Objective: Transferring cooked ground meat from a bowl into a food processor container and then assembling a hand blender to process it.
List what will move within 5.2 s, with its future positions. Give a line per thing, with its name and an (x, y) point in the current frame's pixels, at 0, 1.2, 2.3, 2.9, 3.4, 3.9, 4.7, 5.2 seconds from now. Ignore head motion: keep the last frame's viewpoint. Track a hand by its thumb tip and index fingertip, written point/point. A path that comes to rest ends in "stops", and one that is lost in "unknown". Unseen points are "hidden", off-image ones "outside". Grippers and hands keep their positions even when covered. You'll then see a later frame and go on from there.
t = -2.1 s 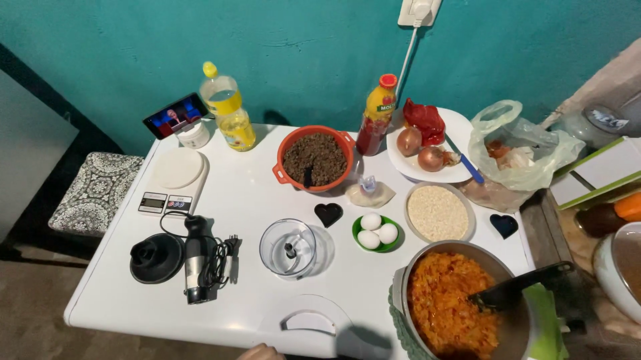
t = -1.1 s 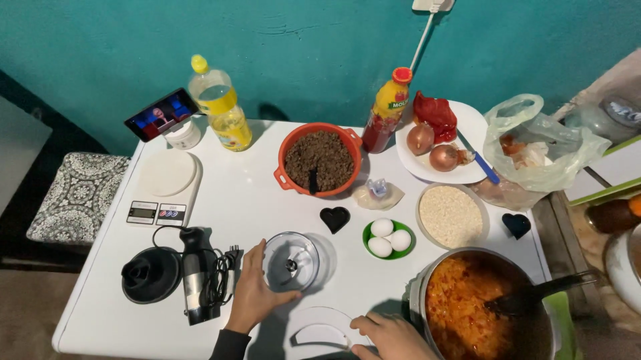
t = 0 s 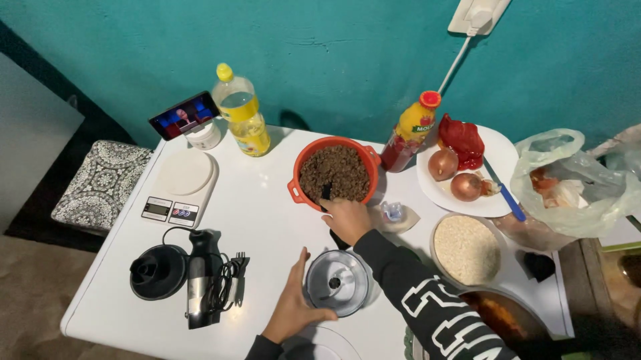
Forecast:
red colander of cooked meat: (335, 174) (335, 172) (291, 172) (262, 277) (285, 285) (282, 285) (271, 283) (224, 298)
metal spoon with black handle: (327, 190) (348, 165) (337, 164) (318, 262) (326, 290) (324, 277) (350, 274) (370, 278)
left hand: (340, 325)/(303, 249) (306, 184)/(318, 192) (251, 185)/(259, 176) (220, 289)/(233, 268) (244, 292)/(258, 276) (238, 296)/(251, 274) (227, 297)/(238, 274) (177, 324)/(184, 298)
right hand: (323, 217)/(320, 200) (345, 164)/(352, 162) (362, 169)/(362, 167) (337, 278)/(338, 261) (341, 296)/(339, 285) (342, 291)/(341, 274) (369, 288)/(369, 270) (390, 291)/(390, 278)

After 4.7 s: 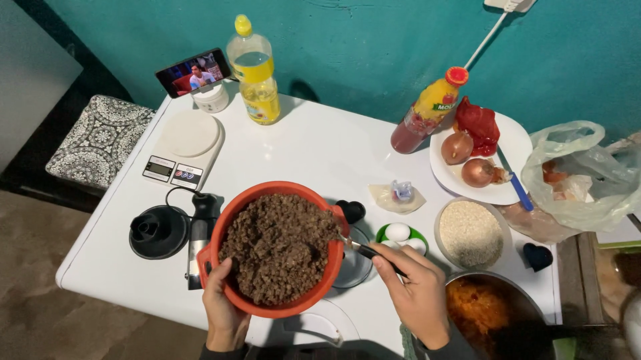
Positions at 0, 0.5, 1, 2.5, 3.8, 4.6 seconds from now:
red colander of cooked meat: (275, 249) (226, 261) (230, 259) (275, 254) (224, 259) (259, 260)
metal spoon with black handle: (357, 246) (373, 253) (363, 255) (339, 255) (363, 257) (334, 243)
left hand: (228, 261)/(238, 240) (176, 283)/(183, 259) (181, 281)/(186, 258) (227, 269)/(237, 249) (175, 286)/(181, 261) (209, 279)/(217, 256)
right hand: (375, 260)/(376, 243) (391, 266)/(392, 254) (380, 273)/(373, 256) (358, 260)/(355, 251) (383, 280)/(375, 260) (360, 264)/(358, 244)

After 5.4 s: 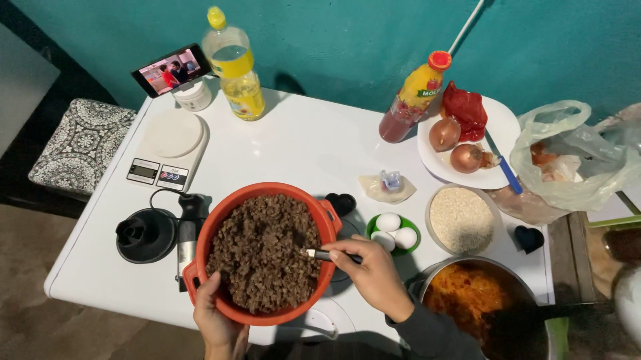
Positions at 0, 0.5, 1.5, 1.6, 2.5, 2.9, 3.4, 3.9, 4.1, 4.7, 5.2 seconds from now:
red colander of cooked meat: (264, 253) (259, 251) (235, 254) (225, 256) (195, 263) (206, 261) (249, 259) (260, 256) (259, 258) (249, 260) (219, 271)
metal spoon with black handle: (316, 254) (320, 252) (346, 229) (353, 233) (343, 266) (347, 268) (321, 250) (313, 261) (319, 255) (350, 246) (363, 249)
left hand: (214, 275)/(225, 254) (208, 273)/(218, 251) (185, 280)/(190, 249) (177, 279)/(180, 250) (143, 297)/(151, 264) (154, 293)/(162, 265) (194, 284)/(203, 258) (210, 280)/(219, 255) (208, 281)/(217, 255) (200, 285)/(210, 259) (171, 302)/(175, 271)
right hand: (332, 253)/(327, 248) (337, 252)/(330, 246) (369, 235)/(362, 230) (373, 238)/(366, 231) (359, 287)/(349, 267) (363, 285)/(361, 268) (334, 268)/(332, 247) (327, 267)/(322, 259) (337, 257)/(333, 249) (369, 253)/(363, 241) (378, 264)/(376, 249)

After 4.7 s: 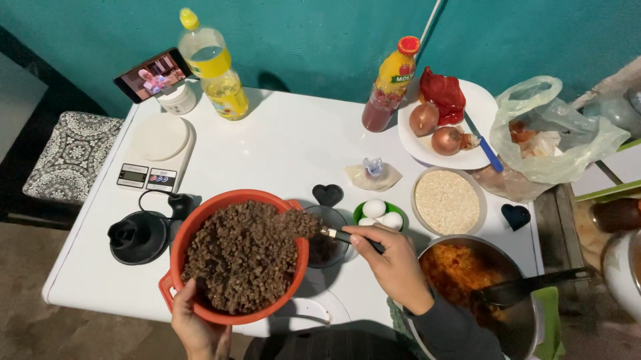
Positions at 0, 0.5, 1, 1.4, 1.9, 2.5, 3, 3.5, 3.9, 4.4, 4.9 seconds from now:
red colander of cooked meat: (238, 256) (209, 268) (218, 265) (256, 256) (263, 251) (253, 248) (215, 254) (191, 259) (195, 258) (194, 256) (214, 252)
metal spoon with black handle: (333, 233) (348, 237) (342, 231) (307, 224) (310, 248) (319, 236) (348, 234) (337, 251) (330, 252) (324, 258) (325, 236)
left hand: (191, 282)/(200, 257) (162, 300)/(167, 271) (169, 295)/(175, 267) (204, 278)/(216, 258) (212, 271)/(222, 247) (203, 271)/(211, 247) (167, 282)/(173, 255) (142, 291)/(144, 265) (145, 287)/(150, 263) (146, 287)/(152, 263) (163, 283)/(168, 256)
right hand: (351, 239)/(345, 228) (363, 251)/(362, 237) (358, 248)/(354, 230) (338, 245)/(319, 225) (327, 246)/(322, 241) (338, 238)/(331, 231) (366, 237)/(359, 230) (350, 255)/(348, 248) (346, 271)/(332, 251) (346, 281)/(333, 261) (349, 253)/(348, 238)

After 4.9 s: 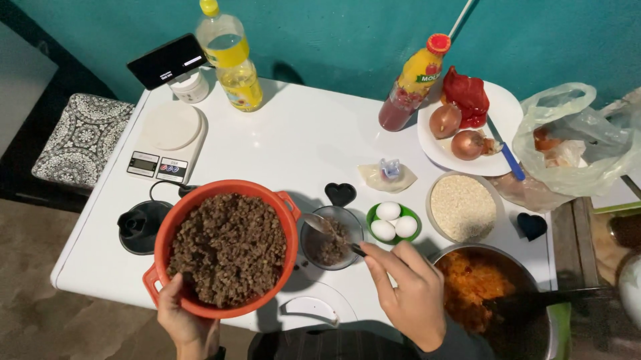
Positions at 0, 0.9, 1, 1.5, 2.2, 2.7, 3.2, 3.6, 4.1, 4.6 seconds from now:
red colander of cooked meat: (225, 248) (271, 245) (270, 246) (237, 250) (220, 254) (271, 238) (268, 238) (240, 243) (201, 253) (205, 253)
metal spoon with black handle: (344, 241) (321, 237) (326, 235) (367, 229) (347, 233) (324, 243) (323, 237) (364, 236) (365, 241) (360, 251)
left hand: (175, 279)/(179, 250) (221, 264)/(232, 240) (220, 264)/(229, 240) (189, 272)/(195, 247) (167, 283)/(172, 253) (223, 257)/(233, 234) (219, 257)/(230, 236) (193, 265)/(200, 240) (152, 282)/(157, 254) (154, 282)/(160, 257)
right hand: (368, 260)/(367, 244) (340, 240)/(335, 235) (344, 238)/(336, 232) (386, 237)/(380, 229) (369, 252)/(366, 232) (339, 245)/(337, 237) (344, 237)/(335, 231) (385, 240)/(379, 234) (381, 254)/(380, 241) (378, 271)/(372, 250)

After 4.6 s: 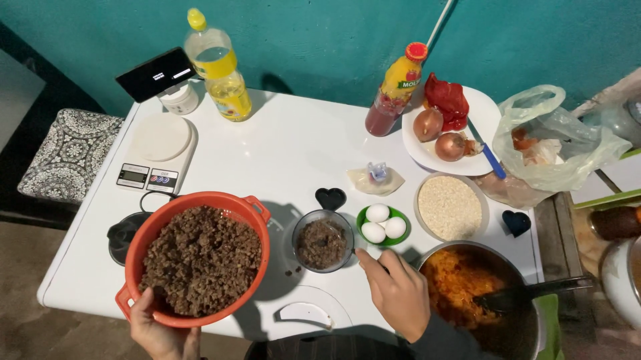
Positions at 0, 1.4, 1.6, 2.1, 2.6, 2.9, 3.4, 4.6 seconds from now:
red colander of cooked meat: (197, 259) (252, 241) (260, 230) (272, 228) (262, 229) (233, 236) (198, 246) (249, 229)
metal spoon with black handle: (351, 250) (317, 236) (318, 244) (307, 227) (321, 223) (339, 231) (340, 245) (307, 258)
left hand: (146, 290)/(152, 265) (202, 268)/(207, 240) (218, 256)/(214, 230) (235, 254)/(229, 232) (220, 253)/(225, 229) (192, 263)/(195, 236) (156, 279)/(156, 250) (204, 254)/(207, 229)
right hand: (368, 269)/(362, 249) (332, 253)/(329, 236) (330, 248)/(329, 242) (320, 225)/(316, 222) (339, 224)/(331, 219) (358, 233)/(350, 228) (345, 250)/(344, 244) (343, 260)/(333, 242)

